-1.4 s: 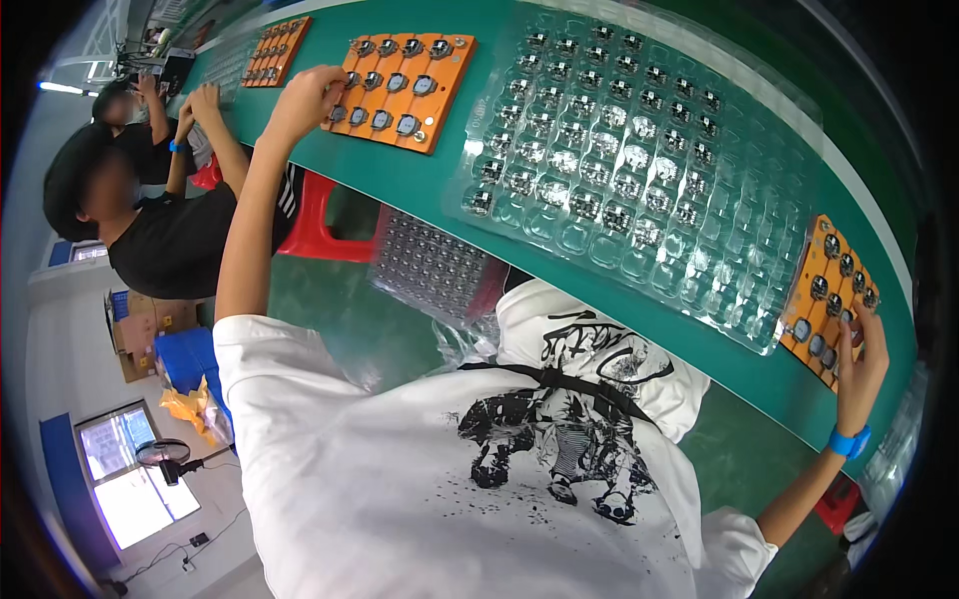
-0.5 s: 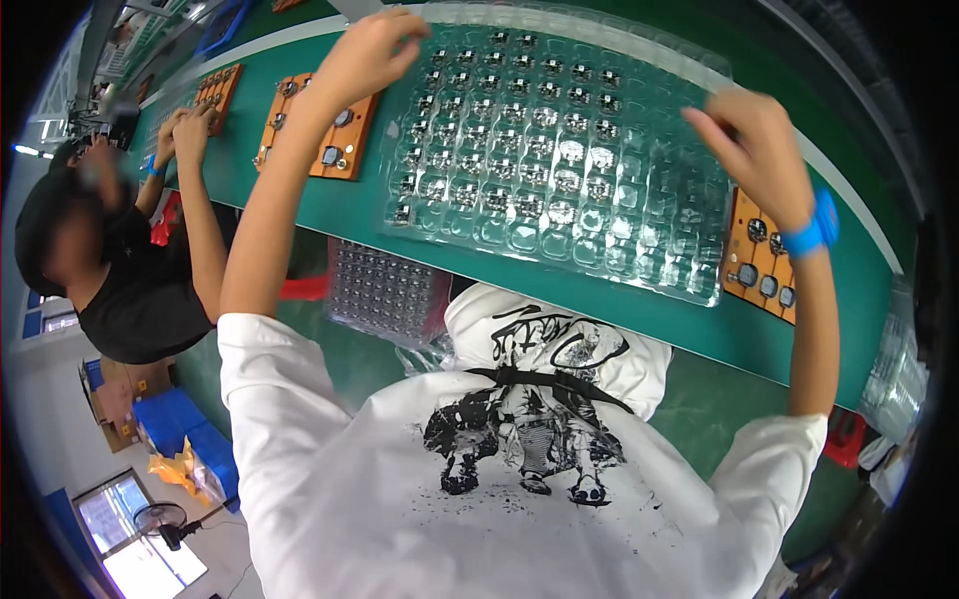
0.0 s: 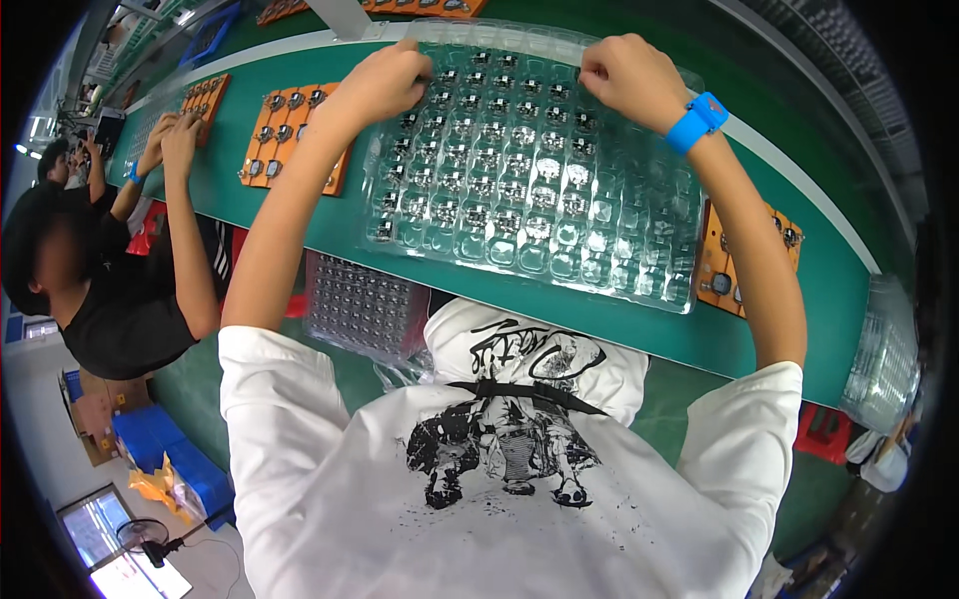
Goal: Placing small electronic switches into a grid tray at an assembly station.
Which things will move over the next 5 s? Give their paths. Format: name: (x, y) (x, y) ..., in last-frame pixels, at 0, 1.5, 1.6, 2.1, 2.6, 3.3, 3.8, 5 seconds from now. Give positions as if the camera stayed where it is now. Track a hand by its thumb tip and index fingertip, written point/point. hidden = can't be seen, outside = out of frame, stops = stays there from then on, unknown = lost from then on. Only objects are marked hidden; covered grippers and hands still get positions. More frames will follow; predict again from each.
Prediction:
small round electronic switch: hidden (434, 51) (415, 52) (380, 66) (384, 68) (329, 80) (301, 116) hidden
left hand: (414, 84)/(420, 74) (415, 56)/(420, 48) (398, 58)/(403, 49) (360, 73)/(365, 63) (366, 73)/(371, 66) (314, 90)/(320, 81) (288, 123)/(291, 115) (309, 133)/(312, 125)
right hand: (591, 77)/(596, 80) (783, 275)/(785, 268) (780, 272)/(782, 265) (779, 280)/(778, 267) (787, 273)/(785, 268) (789, 285)/(788, 280) stops

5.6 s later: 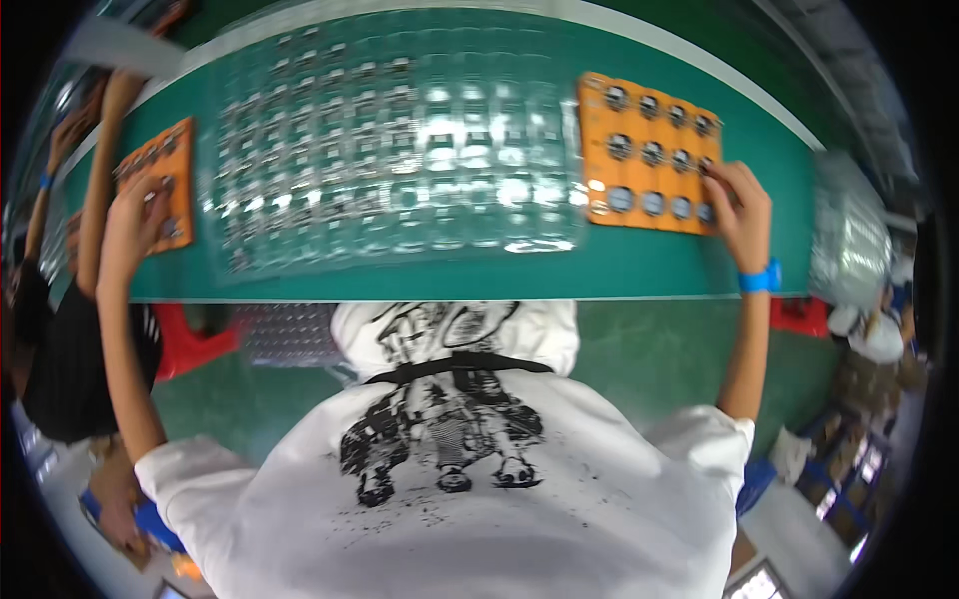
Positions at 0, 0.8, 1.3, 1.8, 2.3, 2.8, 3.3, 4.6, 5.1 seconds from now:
small round electronic switch: hidden hidden hidden hidden hidden (353, 0) (636, 201) (627, 204) (627, 204)
small round electronic switch: hidden hidden hidden hidden hidden hidden (270, 66) (136, 234) (136, 232)
left hand: (163, 192)/(161, 185) (197, 123)/(197, 110) (290, 38)/(294, 22) (288, 29)/(289, 24) (281, 69)/(280, 67) (274, 63)/(274, 56) (260, 76)/(261, 67) (131, 244)/(131, 237) (131, 245)/(132, 236)
right hand: (717, 181)/(716, 167) (746, 140)/(742, 121) (366, 32)/(373, 21) (333, 27)/(337, 20) (318, 61)/(320, 53) outside (656, 222)/(657, 214) (687, 202)/(683, 194) (709, 204)/(706, 192)

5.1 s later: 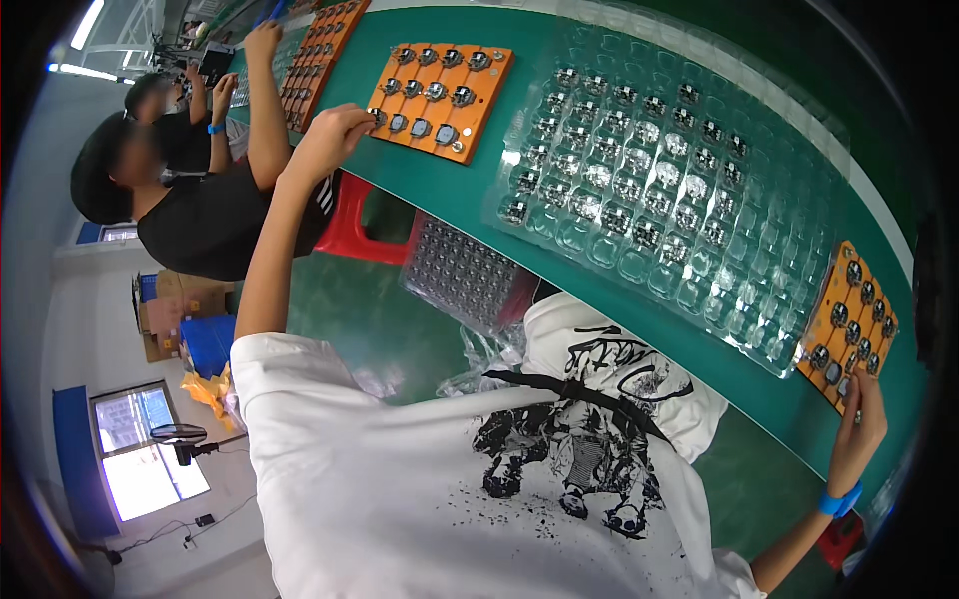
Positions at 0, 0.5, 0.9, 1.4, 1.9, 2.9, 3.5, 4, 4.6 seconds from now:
small round electronic switch: hidden hidden (398, 125) (379, 118) (376, 121) (397, 122) stops
left hand: (366, 126)/(370, 120) (360, 117)/(364, 108) (379, 135)/(390, 125) (355, 131)/(371, 117) (358, 126)/(366, 118) (373, 136)/(389, 121) (517, 81)/(521, 68) (557, 60)/(556, 55) (595, 74)/(588, 70)
right hand: (858, 384)/(861, 374) (858, 390)/(861, 378) (858, 394)/(861, 382) (838, 400)/(844, 391) (834, 392)/(837, 382) (838, 385)/(842, 379) (845, 288)/(849, 285) (741, 142)/(746, 138) (714, 134)/(726, 139)

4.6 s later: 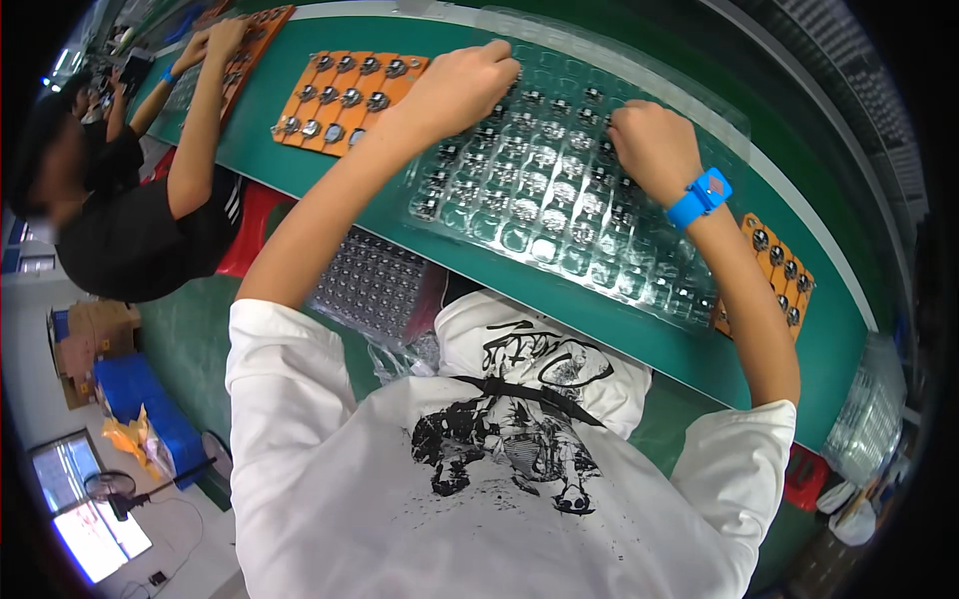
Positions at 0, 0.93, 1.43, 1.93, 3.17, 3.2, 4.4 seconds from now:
small round electronic switch: hidden (496, 83) (494, 77) (337, 99) (325, 134) (324, 135) hidden
left hand: (504, 81)/(498, 77) (484, 88)/(486, 83) (480, 86)/(480, 79) (333, 113)/(331, 105) (309, 140)/(312, 135) (307, 141)/(310, 134) (318, 138)/(313, 137)
right hand: (615, 131)/(626, 134) (778, 352)/(781, 345) (776, 358)/(774, 345) (812, 362)/(812, 348) (809, 353)/(809, 341) (809, 352)/(808, 341) (783, 359)/(784, 349)

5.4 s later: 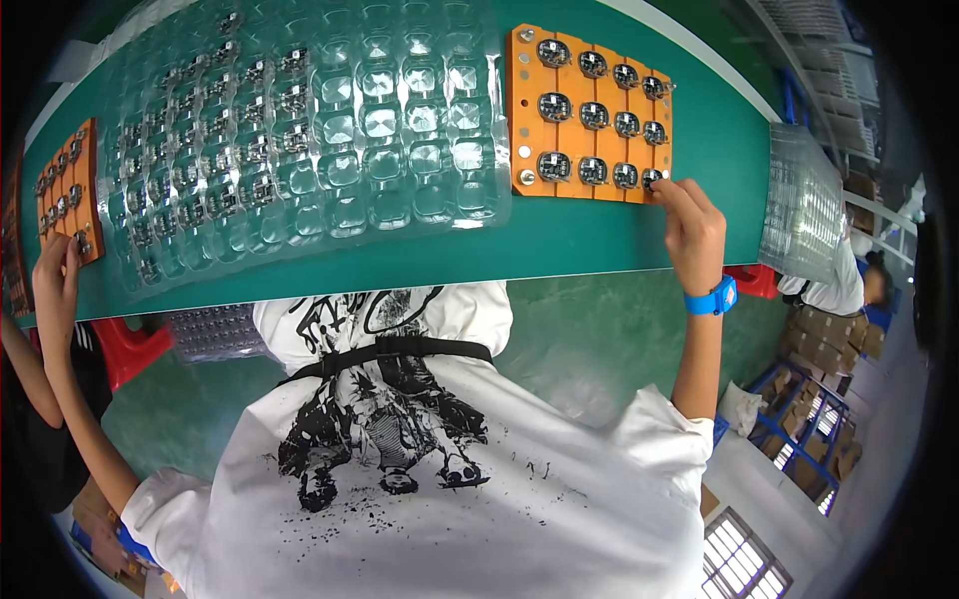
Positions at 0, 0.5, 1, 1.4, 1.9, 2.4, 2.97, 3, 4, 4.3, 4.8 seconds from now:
orange fixture tray: (67, 195) (67, 195) (67, 195) (67, 195) (67, 195) (67, 195) (67, 195) (67, 195) (67, 195) (67, 195) (42, 218)
orange fixture tray: (590, 115) (590, 115) (590, 115) (590, 115) (590, 115) (607, 60) outside outside outside outside outside
left hand: (68, 245)/(65, 251) (94, 267)/(95, 253) (405, 364)/(420, 349) (469, 325)/(483, 316) (458, 296)/(470, 289) (464, 276)/(471, 271) (463, 289)/(472, 286) (463, 290)/(472, 287) (163, 320)/(138, 311) (126, 260)/(76, 294) (124, 219)/(72, 264)
right hand: (666, 202)/(661, 185) (674, 204)/(679, 200) (642, 197)/(642, 184) (612, 198)/(610, 173) (566, 226)/(589, 255) (586, 122)/(609, 147) (587, 22)/(611, 46) (586, 17)/(611, 41) outside outside outside

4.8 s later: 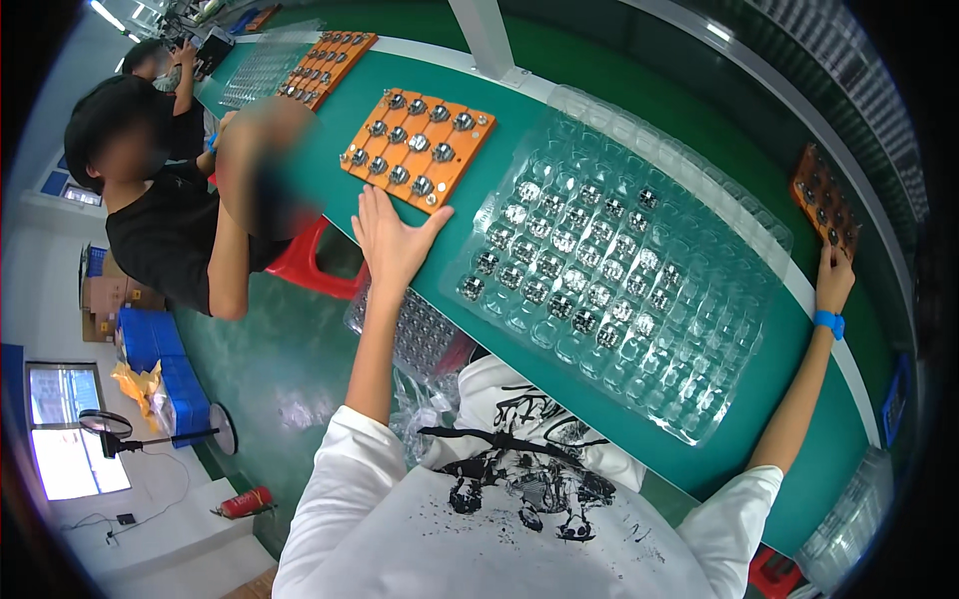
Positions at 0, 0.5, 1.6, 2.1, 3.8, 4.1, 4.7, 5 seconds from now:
orange fixture tray: (415, 147) (408, 82) outside (622, 18) stops
orange fixture tray: (826, 202) (820, 196) (807, 173) stops
left hand: (450, 216)/(371, 186) (424, 128)/(375, 121) (454, 45)/(442, 36) (431, 49)/(426, 40) (835, 484)/(850, 447) (829, 484)/(852, 434) (807, 492)/(844, 439) (816, 487)/(852, 431)
right hand: (828, 241)/(829, 249) (828, 241)/(830, 260) (805, 283)/(806, 309) (799, 277)/(798, 299) unknown

